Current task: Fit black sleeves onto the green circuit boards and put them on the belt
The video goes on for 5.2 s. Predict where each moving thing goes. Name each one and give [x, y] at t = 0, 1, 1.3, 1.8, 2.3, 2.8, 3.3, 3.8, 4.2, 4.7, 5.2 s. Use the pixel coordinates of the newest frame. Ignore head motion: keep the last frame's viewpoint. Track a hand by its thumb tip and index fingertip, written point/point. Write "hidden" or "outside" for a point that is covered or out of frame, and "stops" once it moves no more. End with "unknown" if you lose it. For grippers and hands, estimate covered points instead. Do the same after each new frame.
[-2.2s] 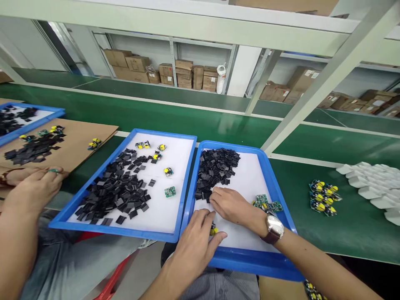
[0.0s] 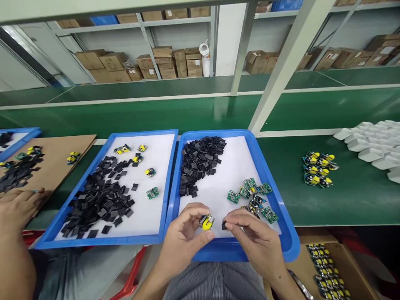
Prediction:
green circuit board with yellow transformer: [207, 223] [208, 230] [209, 232] [209, 236] [215, 236] [216, 240] [210, 232] [210, 234] [308, 189] [326, 167] [335, 179]
black sleeve: [224, 225] [215, 227] [215, 229] [214, 233] [220, 231] [218, 236] [215, 230] [209, 231] hidden hidden hidden
left hand: [211, 228]/[210, 213] [212, 239]/[213, 221] [213, 241]/[214, 224] [212, 242]/[214, 227] [213, 241]/[220, 224] [215, 246]/[219, 229] [210, 239]/[211, 221] [210, 236]/[213, 224] [217, 237]/[219, 217] [233, 227]/[235, 213] [228, 224]/[237, 217]
right hand: [229, 225]/[226, 223] [218, 230]/[214, 228] [218, 229]/[214, 229] [215, 232]/[214, 235] [222, 232]/[220, 227] [219, 235]/[220, 234] [219, 241]/[212, 225] [211, 245]/[207, 230] [314, 186]/[309, 189] [329, 164]/[334, 162] [237, 196]/[227, 185]

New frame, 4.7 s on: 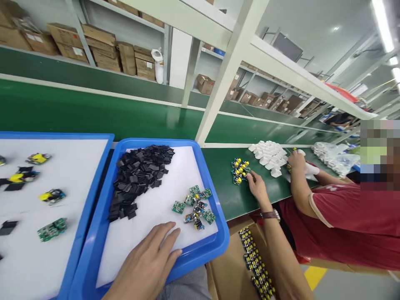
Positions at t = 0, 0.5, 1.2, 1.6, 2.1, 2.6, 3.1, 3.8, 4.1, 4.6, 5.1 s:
green circuit board with yellow transformer: [247, 174] [251, 183] stops
green circuit board with yellow transformer: [179, 207] [179, 207] [179, 207] [166, 222] [156, 244] [156, 250] [151, 257] [150, 263] [153, 260] [150, 265] [152, 264]
black sleeve: hidden hidden [149, 201] [180, 215] [173, 244] [167, 243] [157, 252] [155, 259] stops
left hand: [178, 249]/[180, 231] [172, 247]/[182, 235] [165, 264]/[166, 256] [156, 250]/[175, 233] [157, 253]/[159, 228] [151, 263]/[152, 235] [153, 268]/[156, 242] [151, 271]/[157, 249] [150, 271]/[159, 246] [150, 275]/[158, 249] [150, 273]/[157, 246]
right hand: [248, 172]/[250, 171] [182, 212]/[173, 203] [156, 202]/[153, 208] [186, 211]/[173, 215] [179, 243]/[171, 241] [173, 242]/[167, 243] [161, 254]/[156, 256] [160, 256]/[155, 266] [158, 253]/[157, 253] [162, 257]/[157, 273] [157, 257]/[157, 249]

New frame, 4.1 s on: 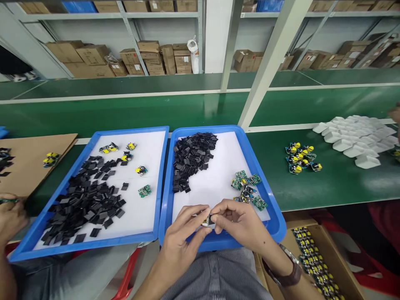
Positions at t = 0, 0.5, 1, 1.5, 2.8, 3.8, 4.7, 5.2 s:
green circuit board with yellow transformer: [208, 221] [205, 223] [206, 222] [203, 225] [198, 224] [201, 222] [201, 224] [202, 225]
left hand: [206, 228]/[213, 211] [206, 231]/[212, 213] [206, 229]/[210, 210] [206, 231]/[209, 213] [206, 233]/[204, 211] [202, 232]/[201, 218] [201, 232]/[204, 217] [204, 233]/[208, 215]
right hand: [211, 216]/[210, 216] [215, 220]/[212, 230] [211, 219]/[210, 213] [209, 219]/[210, 218] [216, 231]/[206, 221] [209, 224]/[209, 223] [207, 225]/[209, 226] [211, 225]/[208, 222]

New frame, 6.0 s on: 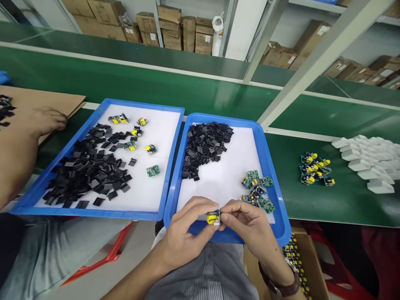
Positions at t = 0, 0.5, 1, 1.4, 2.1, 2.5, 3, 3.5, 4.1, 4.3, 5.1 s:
green circuit board with yellow transformer: [213, 218] [212, 223] [212, 215] [208, 214] [210, 220] [213, 227] [304, 190] hidden hidden hidden hidden
black sleeve: hidden hidden [218, 211] [214, 211] [214, 219] [216, 226] hidden hidden hidden hidden hidden
green circuit board with yellow transformer: hidden hidden hidden hidden [246, 197] [246, 197] [246, 197] [239, 192] [229, 201] [204, 200] [206, 203]
left hand: [212, 224]/[220, 208] [213, 227]/[223, 214] [213, 219]/[217, 202] [208, 218]/[214, 202] [217, 234]/[221, 211] [218, 242]/[225, 222] [238, 215]/[244, 202] [232, 204]/[243, 198] [214, 211]/[233, 208] [194, 208]/[209, 206] [213, 208]/[217, 210]
right hand: [221, 218]/[221, 215] [219, 215]/[218, 217] [223, 223]/[221, 211] [219, 221]/[213, 208] [216, 227]/[223, 221] [218, 235]/[228, 223] [313, 188]/[308, 185] [294, 160]/[319, 152] [235, 173]/[228, 162] [219, 162]/[213, 158] [223, 208]/[221, 209]

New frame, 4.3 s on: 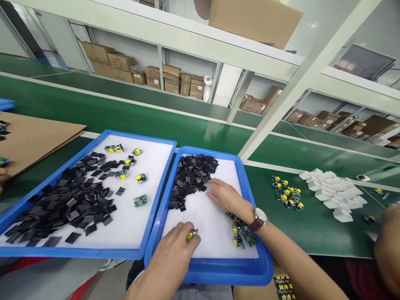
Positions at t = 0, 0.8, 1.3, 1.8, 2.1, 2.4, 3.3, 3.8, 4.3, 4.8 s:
green circuit board with yellow transformer: [192, 234] [194, 236] [196, 237] [205, 237] [206, 235] [206, 237] [202, 247] [205, 249] [207, 257] [199, 245]
black sleeve: hidden [205, 239] [226, 239] [224, 242] [218, 239] [212, 238] [206, 246] [210, 247] [213, 253] [206, 244]
left hand: [182, 244]/[197, 241] [199, 240]/[204, 242] [190, 234]/[192, 226] [199, 239]/[205, 225] [202, 244]/[206, 227] [205, 249]/[207, 231] [205, 259]/[210, 238] [206, 259]/[215, 238] [206, 263]/[215, 244] [200, 253]/[201, 237]
right hand: [208, 193]/[203, 188] [210, 239]/[207, 240] [229, 243]/[228, 239] [228, 248]/[224, 240] [222, 244]/[221, 240] [214, 244]/[212, 234] [207, 246]/[210, 250] [210, 249]/[210, 249] [213, 253]/[213, 251] [208, 259]/[210, 240]

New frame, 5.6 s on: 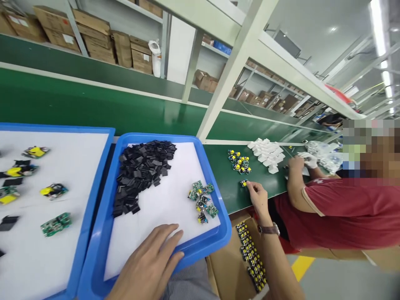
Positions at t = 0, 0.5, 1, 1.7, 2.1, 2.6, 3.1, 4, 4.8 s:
green circuit board with yellow transformer: [202, 217] [198, 213] [149, 252] [120, 247] [119, 235] [115, 239] [144, 244] [156, 241] [158, 250]
black sleeve: hidden hidden hidden [147, 212] [149, 209] [152, 205] [155, 241] [164, 237] [162, 246]
left hand: [180, 251]/[186, 234] [199, 236]/[205, 240] [146, 260]/[157, 245] [129, 248]/[125, 233] [111, 243]/[114, 223] [106, 246]/[114, 223] [156, 244]/[161, 235] [157, 254]/[158, 232] [161, 260]/[163, 238]
right hand: [247, 178]/[248, 182] [206, 186]/[203, 180] [134, 217]/[135, 216] [177, 215]/[171, 218] [159, 208]/[157, 206] [159, 203]/[156, 205] [167, 234]/[149, 238] [167, 241]/[165, 238] [167, 247]/[165, 254]

